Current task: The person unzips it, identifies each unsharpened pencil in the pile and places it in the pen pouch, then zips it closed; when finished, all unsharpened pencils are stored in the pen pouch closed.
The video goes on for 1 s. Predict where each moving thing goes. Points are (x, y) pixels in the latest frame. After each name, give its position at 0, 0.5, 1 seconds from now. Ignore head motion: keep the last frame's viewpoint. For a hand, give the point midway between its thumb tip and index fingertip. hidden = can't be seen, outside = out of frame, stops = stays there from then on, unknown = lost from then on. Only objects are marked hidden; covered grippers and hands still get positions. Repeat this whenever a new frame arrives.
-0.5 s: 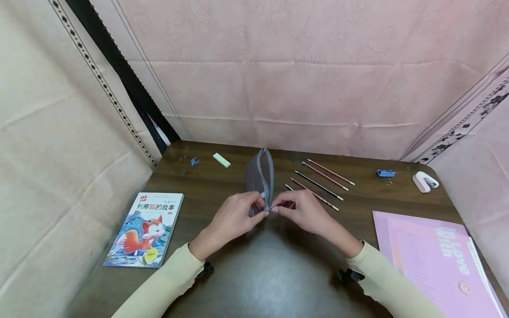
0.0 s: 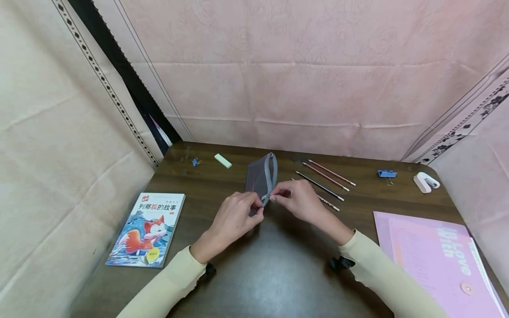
gray mesh pen pouch: (262, 179) (265, 190) (263, 197)
left hand: (259, 209) (262, 224) (240, 221)
right hand: (270, 197) (274, 167) (290, 174)

